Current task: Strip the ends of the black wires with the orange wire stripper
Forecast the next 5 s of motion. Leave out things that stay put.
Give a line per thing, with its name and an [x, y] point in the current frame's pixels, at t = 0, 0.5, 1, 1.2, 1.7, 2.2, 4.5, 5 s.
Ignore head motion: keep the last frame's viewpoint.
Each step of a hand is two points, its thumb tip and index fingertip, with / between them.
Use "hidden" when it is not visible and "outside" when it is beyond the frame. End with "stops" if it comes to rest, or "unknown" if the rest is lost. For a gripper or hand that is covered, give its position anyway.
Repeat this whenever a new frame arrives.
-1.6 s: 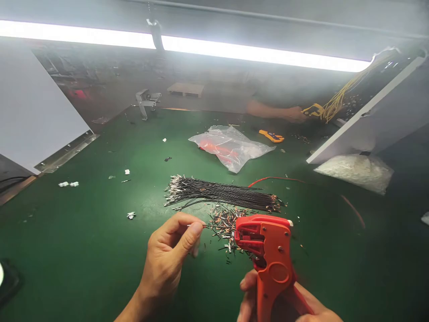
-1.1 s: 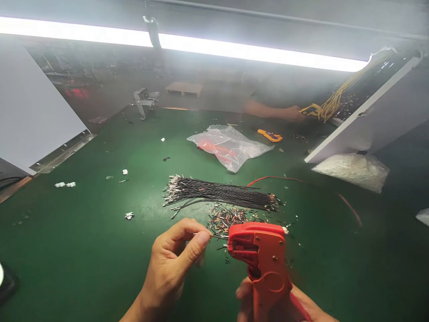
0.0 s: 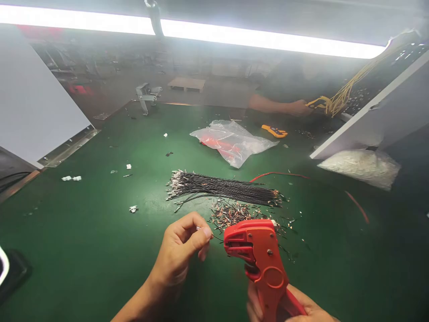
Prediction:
short black wire: [216, 238] [217, 235] [216, 235] [215, 235] [214, 237] [217, 236] [218, 242] [195, 226]
left hand: [213, 228]/[203, 243] [214, 228]/[205, 242] [214, 230]/[205, 246] [213, 229]/[204, 247] [211, 231]/[204, 248] [214, 229]/[209, 247] [221, 232]/[212, 249] [202, 222]/[203, 234]
right hand: outside outside/[258, 308] outside/[251, 306] outside/[256, 308] outside/[258, 310] outside/[265, 316] unknown

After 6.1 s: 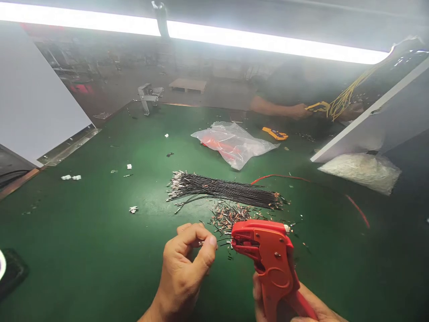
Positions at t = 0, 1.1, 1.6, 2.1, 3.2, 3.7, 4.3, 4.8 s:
orange and red wire stripper: [277, 273] hidden [273, 266] hidden [253, 307] stops
short black wire: [219, 241] [220, 246] [222, 243] [200, 235] [204, 230] [205, 231] [203, 230] [232, 252]
left hand: [213, 236]/[209, 259] [217, 243]/[214, 268] [214, 240]/[210, 265] [205, 232]/[207, 239] [209, 227]/[208, 237] [209, 229]/[208, 237] [208, 229]/[207, 235] [221, 254]/[231, 263]

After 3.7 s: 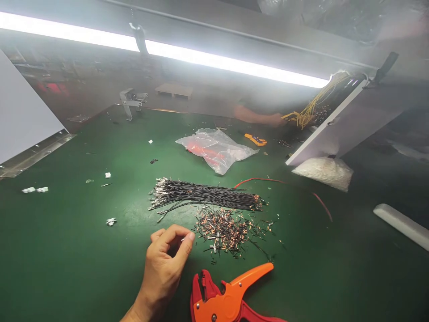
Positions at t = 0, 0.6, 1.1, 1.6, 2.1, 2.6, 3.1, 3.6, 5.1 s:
short black wire: [187, 238] [185, 238] [211, 257] [216, 252] [220, 254] [224, 259] [227, 260] [221, 262] [221, 252]
left hand: [191, 236]/[190, 245] [190, 236]/[189, 243] [201, 259]/[209, 267] [207, 260]/[216, 257] [207, 265]/[220, 263] [225, 285]/[224, 268] [214, 280]/[223, 269] [207, 273]/[218, 267] [204, 253]/[213, 254]

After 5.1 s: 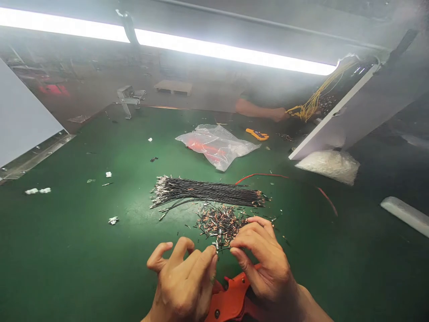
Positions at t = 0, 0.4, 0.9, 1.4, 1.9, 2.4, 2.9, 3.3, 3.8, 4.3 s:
orange and red wire stripper: [233, 300] [233, 300] [232, 299] [242, 230] [233, 236] [235, 243] [233, 264] [225, 265] [228, 265] [231, 262]
short black wire: [222, 250] [203, 235] [204, 235] [200, 254] [203, 261] [198, 253] [200, 264] [206, 273] [210, 280] [213, 278]
left hand: [205, 252]/[214, 252] [192, 238]/[200, 240] [193, 241]/[201, 241] [177, 251]/[189, 252] [182, 266]/[193, 280] [176, 258]/[184, 288] [179, 269]/[186, 297] [190, 275]/[191, 309] [193, 282]/[194, 311] [196, 284]/[195, 313]
right hand: [240, 247]/[233, 252] [241, 286]/[235, 267] outside/[238, 270] [289, 320]/[244, 239] outside/[225, 264] outside/[222, 279] outside/[207, 285] outside/[201, 294] outside/[214, 315] outside

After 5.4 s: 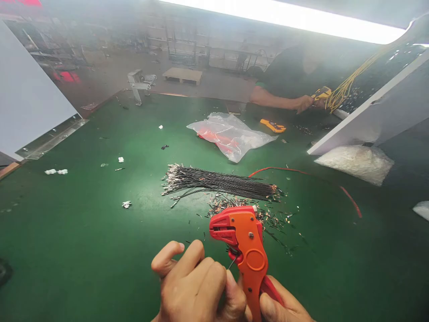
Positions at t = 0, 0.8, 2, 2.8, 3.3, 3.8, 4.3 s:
orange and red wire stripper: [254, 256] [288, 226] [277, 243] [262, 264] [257, 273] [255, 277] [251, 274]
short black wire: [232, 263] [247, 261] [230, 244] [209, 218] [214, 221] [213, 224] [208, 229]
left hand: [214, 266]/[213, 301] [230, 259]/[229, 284] [227, 237]/[226, 257] [200, 206]/[207, 221] [206, 210]/[213, 227] [211, 213]/[213, 236] [213, 214]/[201, 245]
right hand: [259, 302]/[251, 321] [302, 278]/[251, 245] [289, 303]/[238, 251] [243, 281]/[210, 279] [241, 276]/[215, 287] [244, 306]/[207, 289] [236, 303]/[200, 289]

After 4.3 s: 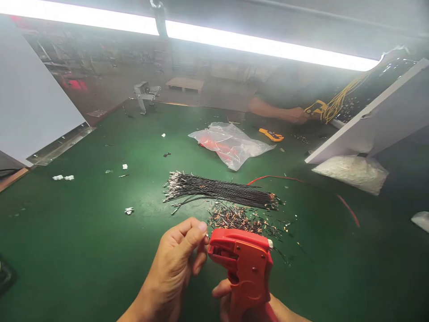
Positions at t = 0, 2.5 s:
orange and red wire stripper: [249, 283] [257, 276]
left hand: [212, 222]/[201, 251] [211, 229]/[204, 260]
right hand: [234, 311]/[199, 297] [267, 314]/[246, 320]

